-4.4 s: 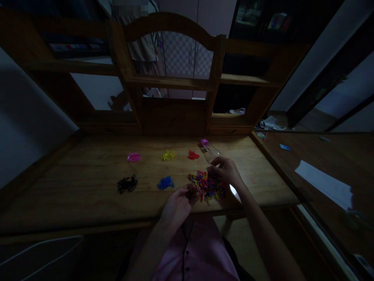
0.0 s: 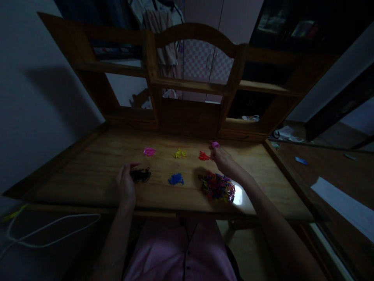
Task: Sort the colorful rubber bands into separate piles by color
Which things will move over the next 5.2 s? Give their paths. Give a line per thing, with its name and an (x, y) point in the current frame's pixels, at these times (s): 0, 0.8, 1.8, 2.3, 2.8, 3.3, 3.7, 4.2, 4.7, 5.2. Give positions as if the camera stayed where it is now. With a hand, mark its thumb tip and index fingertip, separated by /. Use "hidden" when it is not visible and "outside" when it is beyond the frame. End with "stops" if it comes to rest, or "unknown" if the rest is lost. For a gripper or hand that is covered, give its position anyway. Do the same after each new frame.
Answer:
pink rubber band: (212, 156) (161, 138) hidden hidden hidden hidden hidden hidden hidden hidden
pink rubber band: hidden hidden hidden hidden (222, 171) (225, 173) (220, 173) (210, 166) (152, 159) hidden
right hand: (213, 158)/(209, 157) (164, 140)/(162, 140) (250, 191)/(247, 190) (251, 191)/(248, 190) (252, 192)/(248, 190) (252, 192)/(248, 190) (251, 192)/(248, 190) (252, 192)/(248, 191) (227, 179)/(224, 175) (234, 173)/(233, 174)

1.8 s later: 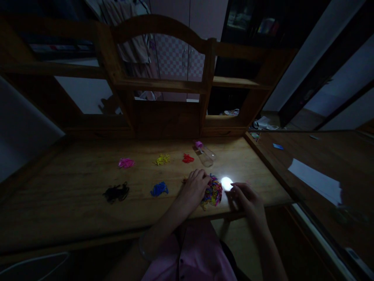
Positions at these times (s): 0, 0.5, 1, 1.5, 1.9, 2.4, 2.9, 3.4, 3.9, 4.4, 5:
pink rubber band: hidden hidden (206, 173) (209, 174) (204, 176) (193, 170) (126, 173) hidden hidden hidden hidden
bunch of pink rubber bands: hidden hidden hidden hidden hidden hidden hidden hidden (219, 206) (220, 197) (222, 196)
left hand: (210, 186)/(212, 185) (210, 177)/(209, 179) (206, 171)/(207, 172) (209, 175)/(208, 172) (207, 175)/(206, 166) (193, 170)/(196, 171) (125, 175)/(122, 172) (140, 198)/(139, 192) (192, 215)/(197, 214) (189, 213)/(195, 212) (189, 210)/(195, 208)
right hand: (236, 188)/(233, 187) (237, 188)/(234, 186) (237, 188)/(234, 187) (237, 189)/(234, 187) (237, 189)/(234, 187) (238, 189)/(234, 187) (213, 180)/(210, 176) (219, 173)/(218, 173) (225, 209)/(222, 208) (221, 202)/(218, 201) (225, 201)/(221, 195)

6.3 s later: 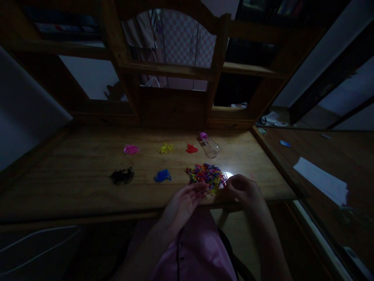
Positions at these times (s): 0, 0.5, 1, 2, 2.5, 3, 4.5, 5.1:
bunch of pink rubber bands: (225, 184) (216, 170) (222, 166) (187, 197) (112, 149) hidden hidden hidden
left hand: (195, 187)/(203, 184) (206, 189)/(216, 185) (207, 195)/(219, 192) (190, 181)/(189, 183) (108, 142)/(116, 137) (134, 135)/(138, 137) (201, 177)/(205, 176) (199, 171)/(199, 170)
right hand: (228, 184)/(228, 184) (225, 176)/(217, 179) (233, 173)/(230, 176) (237, 191)/(231, 180) unknown

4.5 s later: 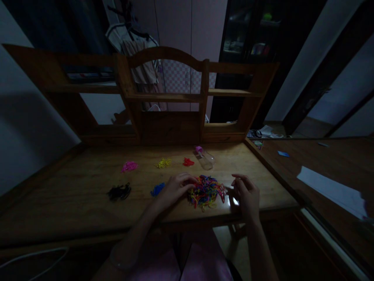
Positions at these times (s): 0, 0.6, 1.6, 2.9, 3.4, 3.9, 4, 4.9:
few pink rubber bands: (196, 182) (193, 180) (191, 180) (194, 176) (193, 175) (142, 153) (134, 158) hidden
few red rubber bands: (223, 197) (223, 197) (223, 197) (223, 197) (223, 197) (223, 197) (223, 197) (220, 186)
left hand: (196, 186)/(200, 185) (194, 180)/(195, 180) (193, 182)/(197, 179) (195, 179)/(197, 179) (194, 176)/(194, 175) (145, 154)/(146, 152) (136, 158)/(137, 155) (194, 210)/(197, 217)
right hand: (238, 180)/(234, 177) (237, 180)/(234, 177) (237, 180)/(233, 177) (235, 181)/(231, 178) (233, 182)/(229, 179) (234, 182)/(229, 179) (234, 182)/(230, 179) (226, 188)/(217, 184)

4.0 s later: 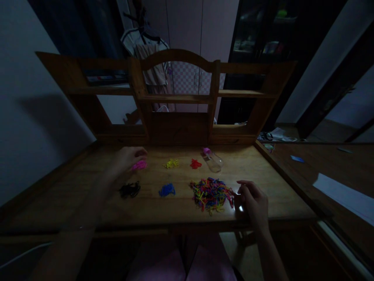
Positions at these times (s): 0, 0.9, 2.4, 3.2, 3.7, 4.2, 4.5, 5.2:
few red rubber bands: (231, 201) (229, 190) (201, 155) hidden hidden hidden hidden hidden
bunch of yellow rubber bands: hidden hidden hidden hidden (214, 209) (220, 204) (225, 197) (226, 192)
left hand: (146, 157)/(146, 155) (202, 213)/(204, 220) (197, 213)/(201, 220) (196, 214)/(200, 218) (196, 215)/(201, 218) (197, 215)/(201, 219) (198, 213)/(202, 216) (212, 209)/(210, 212)
right hand: (243, 187)/(239, 184) (234, 192)/(225, 188) (207, 154)/(204, 155) (229, 207)/(230, 205) (219, 208)/(220, 209) (221, 206)/(222, 206) (225, 198)/(226, 202) (230, 191)/(228, 195)

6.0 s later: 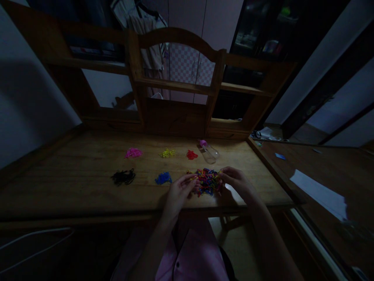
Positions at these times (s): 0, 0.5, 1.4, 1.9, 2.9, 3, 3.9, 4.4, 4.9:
bunch of yellow rubber bands: (217, 177) (218, 174) (204, 181) (165, 147) hidden hidden hidden hidden hidden
left hand: (198, 180)/(197, 176) (198, 183)/(195, 174) (204, 172)/(210, 168) (161, 141)/(170, 137) (189, 171)/(193, 169) (188, 172)/(191, 170) (210, 193)/(211, 192) (207, 186)/(208, 187) (203, 171)/(206, 173)
right hand: (220, 174)/(220, 176) (220, 174)/(217, 169) (221, 166)/(212, 163) (237, 174)/(230, 176) stops

